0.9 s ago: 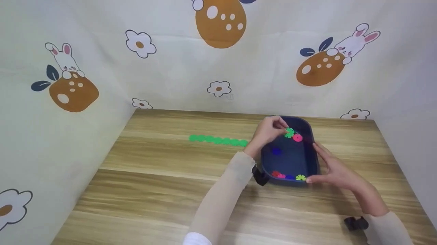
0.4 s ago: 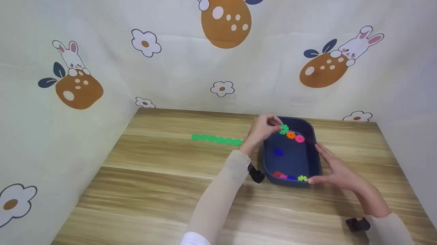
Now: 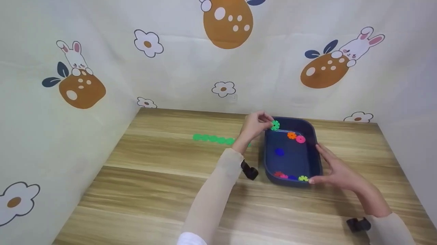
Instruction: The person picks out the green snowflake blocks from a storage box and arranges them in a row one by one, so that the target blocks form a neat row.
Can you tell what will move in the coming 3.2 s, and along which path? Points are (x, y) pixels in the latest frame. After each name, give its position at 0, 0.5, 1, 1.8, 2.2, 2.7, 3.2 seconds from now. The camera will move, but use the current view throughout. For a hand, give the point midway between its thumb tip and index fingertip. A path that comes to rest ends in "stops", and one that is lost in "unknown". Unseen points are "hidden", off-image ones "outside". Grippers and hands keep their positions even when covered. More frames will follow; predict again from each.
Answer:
green snowflake block: (274, 125) (260, 121) (242, 118) (205, 118) (192, 123) (186, 131) (189, 135)
left hand: (269, 125) (254, 121) (235, 117) (200, 119) (186, 123) (180, 131) (182, 135)

